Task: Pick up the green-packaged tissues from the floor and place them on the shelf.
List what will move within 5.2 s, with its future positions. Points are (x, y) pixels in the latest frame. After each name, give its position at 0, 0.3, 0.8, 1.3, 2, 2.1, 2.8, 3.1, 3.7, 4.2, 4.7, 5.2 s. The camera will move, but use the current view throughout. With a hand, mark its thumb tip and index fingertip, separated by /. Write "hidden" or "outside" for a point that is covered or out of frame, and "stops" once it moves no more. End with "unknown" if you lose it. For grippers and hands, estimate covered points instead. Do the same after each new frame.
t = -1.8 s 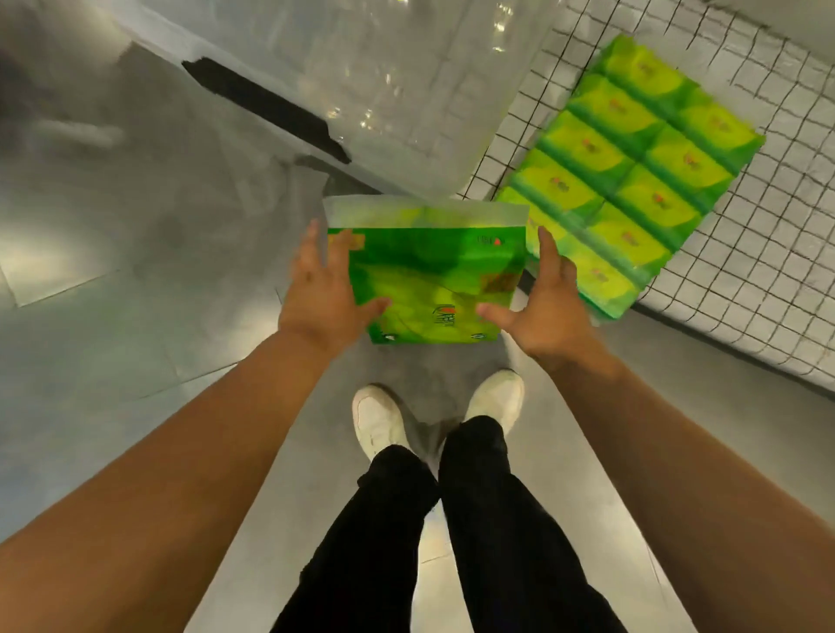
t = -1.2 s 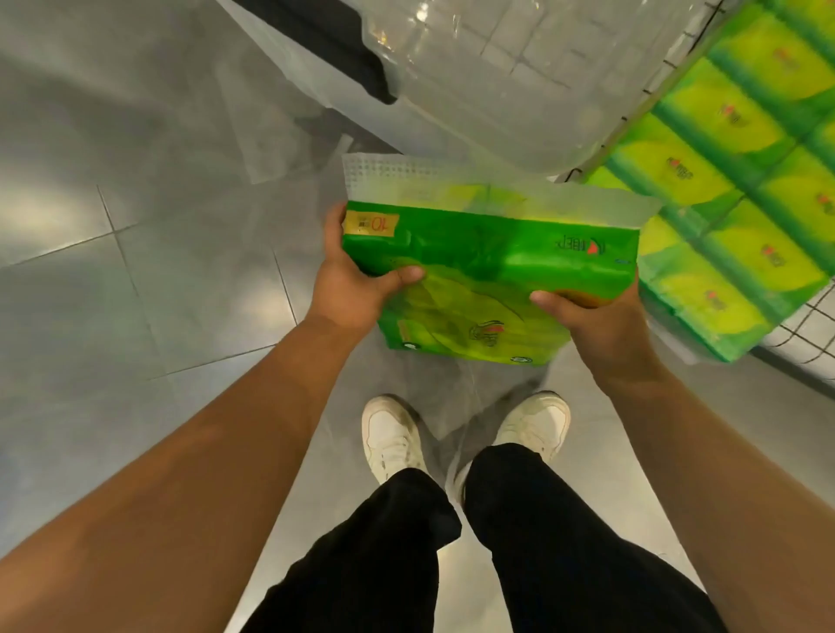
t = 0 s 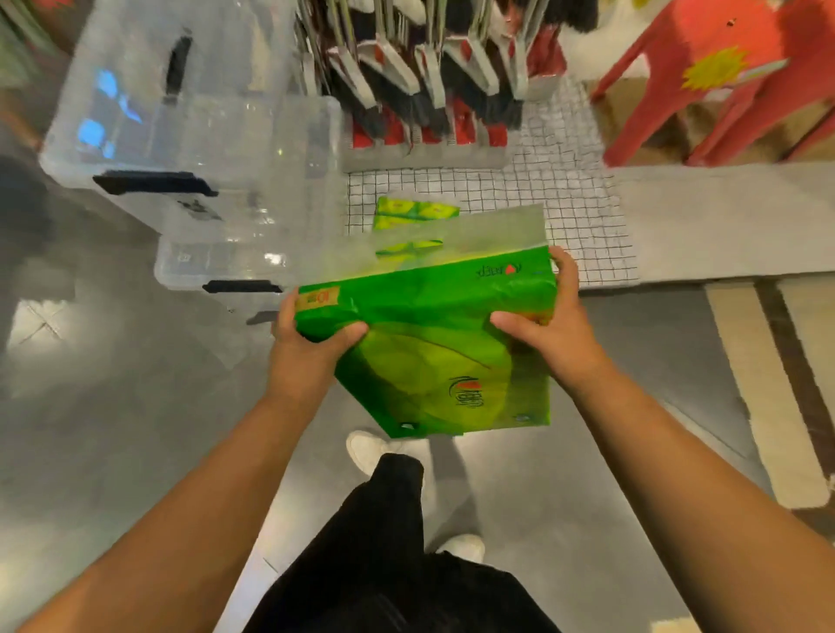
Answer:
green tissue multipack: (437, 342) (637, 477) outside outside hidden hidden hidden hidden hidden hidden hidden hidden
left hand: (377, 326)/(325, 285) (624, 396)/(604, 323) outside unknown
right hand: (507, 330)/(553, 252) (824, 506)/outside outside unknown

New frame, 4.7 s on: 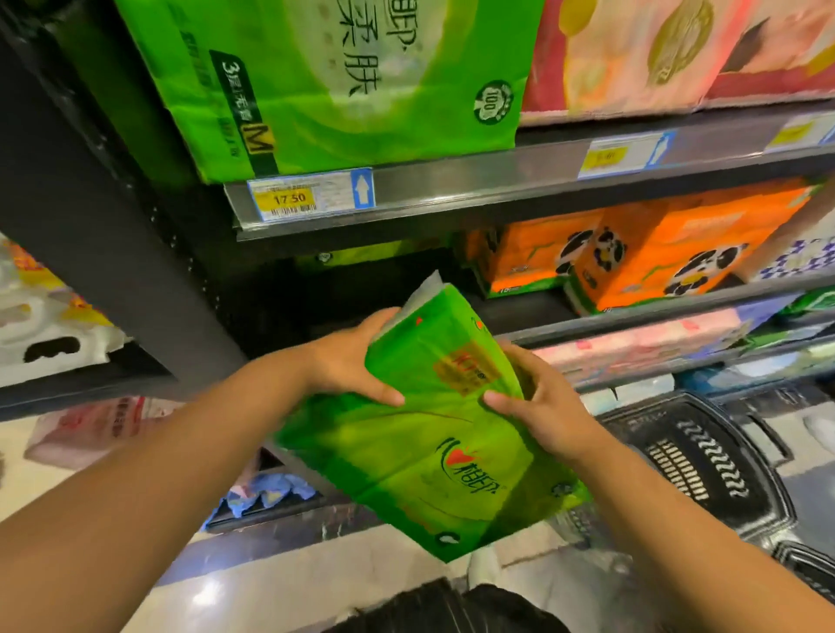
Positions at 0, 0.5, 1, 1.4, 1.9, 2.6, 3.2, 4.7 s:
green tissue multipack: (431, 431) (491, 374) (460, 352) (450, 334) (429, 303) (423, 283) (419, 290) (409, 282)
left hand: (402, 404)/(399, 313) (412, 376)/(373, 337) (330, 358)/(318, 339) (327, 319)/(299, 319) (314, 270)/(289, 272) (317, 247)/(292, 229) (325, 266)/(276, 249) (348, 299)/(282, 256)
right hand: (484, 398)/(486, 352) (527, 318)/(526, 269) (530, 335)/(520, 305) (518, 315)/(508, 284) (491, 256)/(495, 259) (476, 262)/(480, 263) (472, 274)/(488, 258) (465, 309)/(492, 269)

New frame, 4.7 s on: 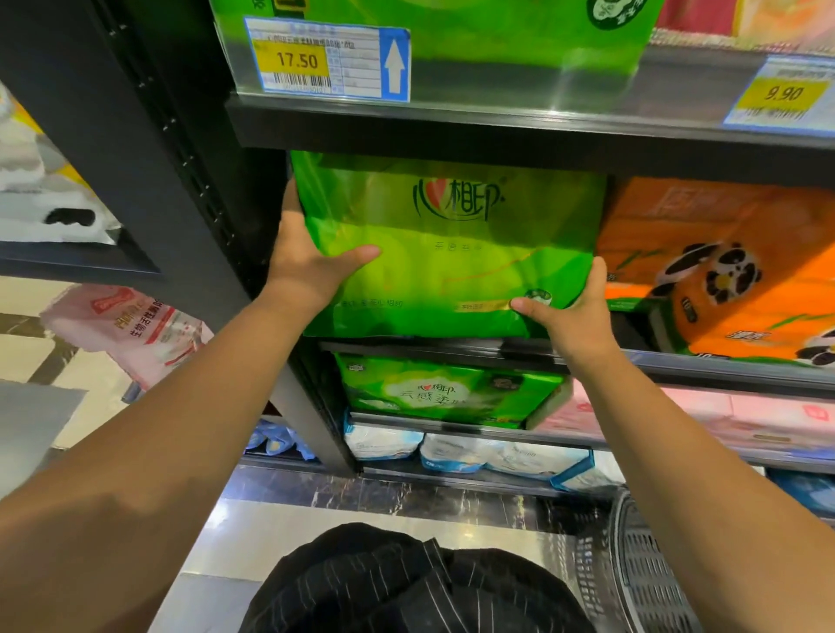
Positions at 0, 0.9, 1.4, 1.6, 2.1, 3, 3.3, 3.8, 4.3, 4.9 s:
green tissue multipack: (446, 241) (442, 240) (439, 237) (441, 238) (441, 225) (437, 220) (436, 221) (436, 221) (436, 221) hidden
left hand: (373, 246)/(312, 176) (384, 279)/(356, 257) (406, 301)/(381, 296) (405, 303)/(376, 302) (393, 287)/(385, 261) (379, 274)/(392, 208) (389, 290)/(389, 223) (343, 377)/(302, 307) outside outside
right hand: (511, 299)/(560, 262) (494, 305)/(502, 298) (471, 306)/(494, 308) (472, 306)/(494, 310) (464, 301)/(476, 284) (445, 283)/(454, 241) (445, 287)/(454, 249) (391, 353)/(398, 291) (76, 517)/(92, 412) outside

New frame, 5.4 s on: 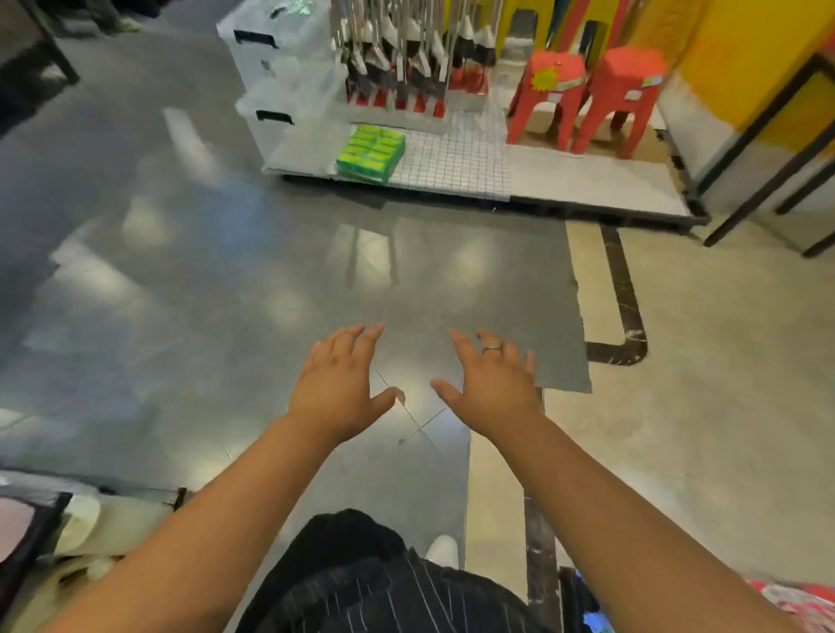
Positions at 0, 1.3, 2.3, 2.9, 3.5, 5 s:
green tissue multipack: (370, 153) (370, 153) (370, 153) (373, 153) (377, 153) (396, 120)
left hand: (397, 368)/(373, 305) (339, 55)/(330, 33) (353, 105)/(353, 98) (360, 138)/(351, 139) (363, 132)/(354, 138) (383, 101)/(379, 112)
right hand: (432, 363)/(453, 314) (367, 56)/(378, 44) (369, 111)/(383, 110) (379, 153)/(392, 153) (387, 155)/(397, 157) (396, 103)/(409, 108)

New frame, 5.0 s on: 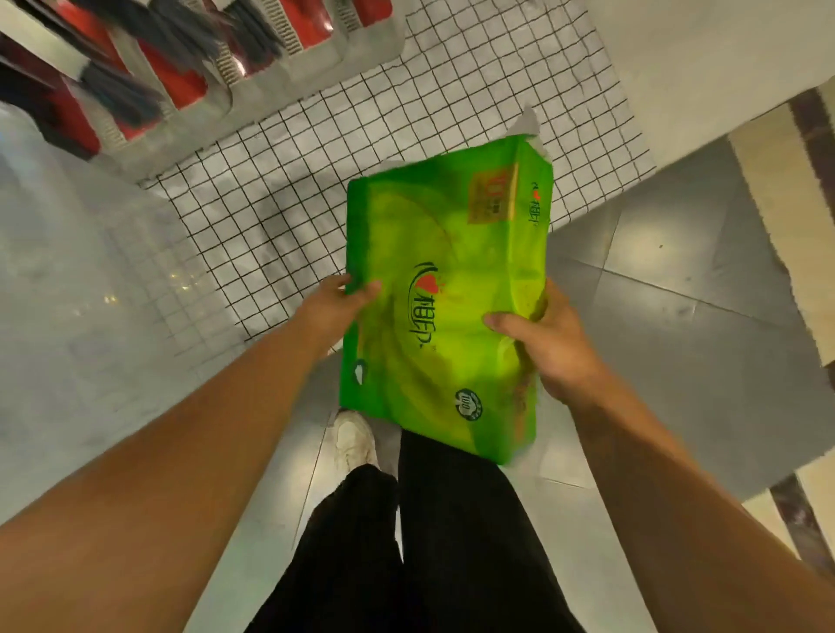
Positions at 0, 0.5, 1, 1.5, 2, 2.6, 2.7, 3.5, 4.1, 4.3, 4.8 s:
green tissue multipack: (444, 298) outside outside outside outside outside outside outside outside outside outside
left hand: (377, 282)/(358, 281) outside/(431, 523) outside outside outside outside outside outside outside outside outside
right hand: (483, 328)/(507, 285) outside outside outside outside outside outside outside outside outside outside

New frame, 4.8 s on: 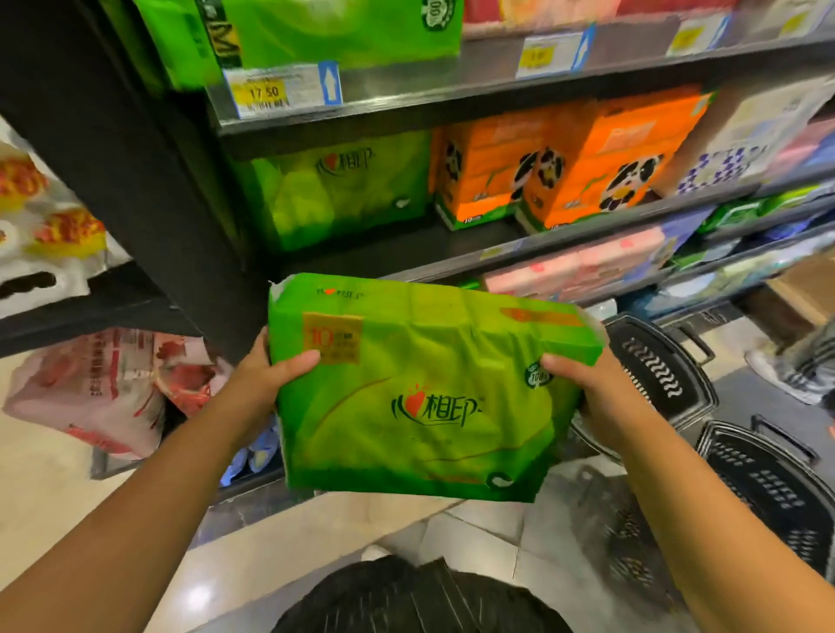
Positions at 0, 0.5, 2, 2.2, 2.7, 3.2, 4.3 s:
green tissue multipack: (431, 389) (435, 321) (429, 208) (416, 211) (390, 205) (385, 193) (367, 201)
left hand: (329, 357)/(307, 318) (354, 329)/(310, 262) (348, 285)/(289, 201) (329, 285)/(274, 194) (302, 275)/(269, 194) (304, 248)/(242, 219) (324, 245)/(241, 222)
right hand: (534, 362)/(540, 312) (526, 319)/(526, 245) (523, 223)/(512, 142) (510, 224)/(508, 144) (478, 217)/(475, 146) (457, 211)/(468, 182) (429, 218)/(454, 183)

